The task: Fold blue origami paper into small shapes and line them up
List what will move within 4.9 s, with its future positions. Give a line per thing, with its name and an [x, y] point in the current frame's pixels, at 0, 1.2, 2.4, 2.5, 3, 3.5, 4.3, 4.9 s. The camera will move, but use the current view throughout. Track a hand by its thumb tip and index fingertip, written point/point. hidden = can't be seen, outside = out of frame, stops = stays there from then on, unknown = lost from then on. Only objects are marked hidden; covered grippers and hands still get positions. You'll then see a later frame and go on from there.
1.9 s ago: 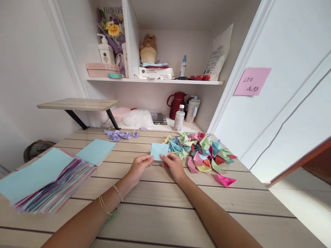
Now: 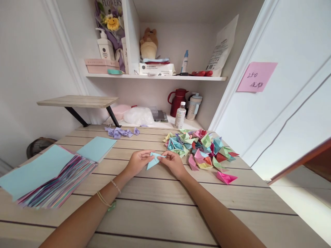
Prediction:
left hand: [154, 158]/[155, 153] [160, 165]/[155, 153] [157, 164]/[157, 161] [157, 163]/[156, 161] [156, 159]/[157, 159] [151, 153]/[152, 153] [155, 156]/[158, 156] [154, 154]/[157, 152]
right hand: [160, 159]/[162, 160] [160, 159]/[163, 152] [159, 161]/[159, 157] [159, 160]/[158, 156] [163, 154]/[160, 155] [158, 159]/[155, 156] [161, 161]/[153, 155] [158, 159]/[162, 150]

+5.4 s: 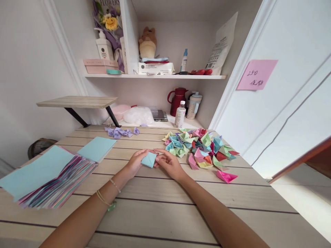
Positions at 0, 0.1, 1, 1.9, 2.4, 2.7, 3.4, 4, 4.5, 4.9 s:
light blue folded origami paper: [149, 160] [150, 163] [155, 156] [159, 160] [157, 164] [160, 166] [158, 164] [153, 162] [153, 156] [155, 153]
left hand: [150, 152]/[154, 151] [151, 152]/[154, 150] [150, 158]/[152, 153] [156, 159]/[157, 154] [156, 159]/[158, 159] [158, 163]/[162, 162] [155, 158]/[154, 153] [157, 160]/[153, 154] [157, 160]/[152, 151] [155, 158]/[151, 149]
right hand: [157, 161]/[154, 154] [157, 161]/[153, 156] [161, 161]/[159, 154] [162, 155]/[160, 154] [159, 158]/[158, 156] [159, 159]/[159, 158] [160, 157]/[160, 158] [159, 160]/[159, 159] [160, 156]/[159, 156] [159, 160]/[159, 159]

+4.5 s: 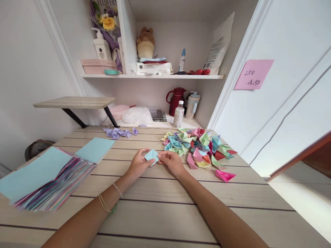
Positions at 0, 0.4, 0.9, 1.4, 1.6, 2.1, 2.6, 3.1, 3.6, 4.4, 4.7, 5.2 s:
left hand: [156, 160]/[150, 151] [154, 158]/[150, 150] [150, 154]/[152, 152] [150, 154]/[151, 154] [152, 155]/[152, 149] [150, 153]/[148, 153] [153, 158]/[155, 155] [154, 159]/[154, 164] [151, 155]/[150, 153] [153, 158]/[154, 153] [151, 157]/[151, 150] [152, 156]/[151, 148]
right hand: [159, 156]/[158, 156] [157, 160]/[158, 159] [160, 157]/[158, 151] [162, 154]/[159, 154] [161, 154]/[160, 154] [163, 153]/[161, 153] [160, 156]/[161, 156] [155, 165]/[155, 159] [158, 160]/[158, 152] [160, 160]/[154, 159] [160, 158]/[156, 154] [155, 160]/[155, 162]

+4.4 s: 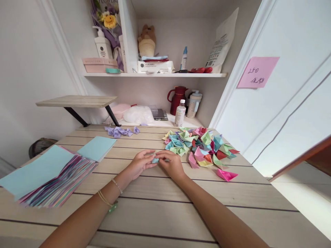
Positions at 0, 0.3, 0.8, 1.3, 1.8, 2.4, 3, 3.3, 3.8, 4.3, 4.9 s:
light blue folded origami paper: [155, 160] [153, 156] [153, 154] [155, 153] [155, 157] [155, 158] [157, 156] [156, 157] [155, 156] stops
left hand: [154, 156]/[155, 151] [153, 156]/[152, 149] [153, 155]/[152, 147] [153, 155]/[153, 155] [154, 159]/[159, 159] [154, 156]/[157, 159] [156, 158]/[157, 156] [156, 159]/[156, 154] [155, 159]/[155, 153] [155, 159]/[154, 153] [153, 160]/[153, 151]

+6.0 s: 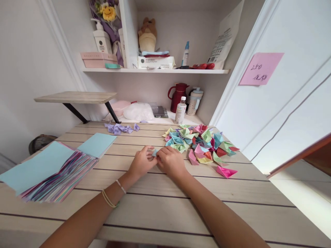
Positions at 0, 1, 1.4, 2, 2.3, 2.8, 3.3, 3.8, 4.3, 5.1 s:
right hand: [160, 158]/[159, 158] [158, 160]/[158, 162] [160, 159]/[159, 161] [159, 161]/[158, 159] [159, 160]/[157, 158] [161, 155]/[160, 158] [164, 152]/[163, 153] [161, 154]/[159, 152] [161, 152]/[161, 153] [160, 158]/[158, 157]

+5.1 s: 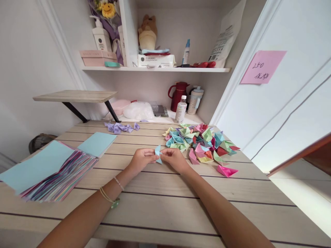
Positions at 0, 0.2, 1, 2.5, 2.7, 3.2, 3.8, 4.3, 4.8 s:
left hand: [159, 158]/[159, 154] [159, 157]/[159, 155] [157, 154]/[156, 150] [159, 157]/[161, 155] [159, 157]/[159, 156] [158, 155]/[157, 154] [156, 156]/[156, 151] [155, 154]/[155, 156] [149, 146]/[152, 149]
right hand: [160, 157]/[158, 156] [160, 156]/[160, 155] [161, 153]/[159, 150] [161, 157]/[162, 153] [161, 158]/[161, 155] [161, 154]/[161, 150] [158, 158]/[158, 156] [159, 159]/[158, 158] [162, 152]/[160, 150]

